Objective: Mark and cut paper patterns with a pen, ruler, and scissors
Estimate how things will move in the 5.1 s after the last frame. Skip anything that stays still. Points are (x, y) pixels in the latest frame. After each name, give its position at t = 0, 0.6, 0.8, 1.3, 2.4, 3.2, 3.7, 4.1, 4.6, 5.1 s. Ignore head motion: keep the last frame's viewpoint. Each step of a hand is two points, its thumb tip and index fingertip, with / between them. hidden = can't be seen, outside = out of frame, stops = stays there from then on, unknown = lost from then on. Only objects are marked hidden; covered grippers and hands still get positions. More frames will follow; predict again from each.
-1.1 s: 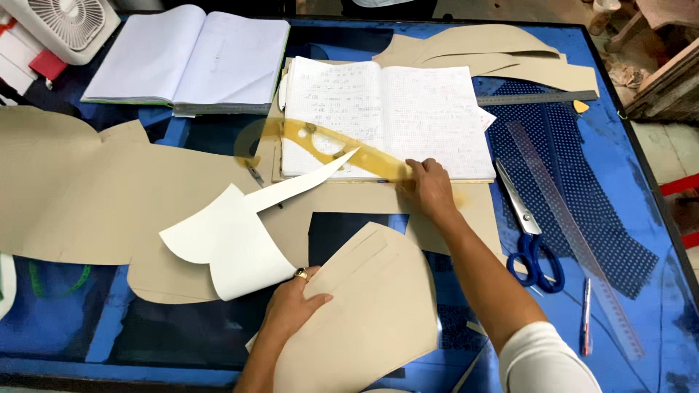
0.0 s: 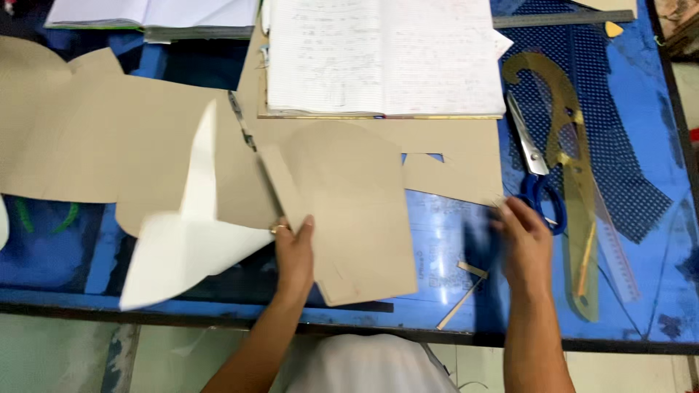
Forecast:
open handwritten notebook: (382, 55) (382, 55) (386, 44) (385, 36) (232, 18) stops
tan sleeve pattern pieces: (344, 213) (366, 212) (366, 212) (366, 212) (366, 212) (366, 203) (366, 211) (365, 207) (387, 195) (358, 118)
black and silver pen: (241, 120) (241, 120) (241, 120) hidden (250, 113) (487, 168) stops
curled white paper flap with long tail: (191, 246) (256, 292) (190, 203) (181, 169) (247, 188) (247, 188) (285, 232) (298, 299) stops
left hand: (308, 213)/(299, 213) (326, 177)/(309, 152) (282, 97)/(278, 104) (280, 69)/(254, 87) (249, 100)/(234, 103) (405, 231)/(400, 205) (313, 272)/(292, 240) (317, 226)/(310, 229) (353, 204)/(334, 193) (332, 123)/(312, 98)
right hand: (502, 202)/(519, 195) (468, 115)/(468, 115) (498, 113)/(508, 124) (505, 70)/(497, 72) (347, 80)/(355, 72) (478, 179)/(473, 185) (417, 197)/(446, 188) (385, 210)/(401, 198) (431, 200)/(437, 180) (450, 155)/(448, 137)

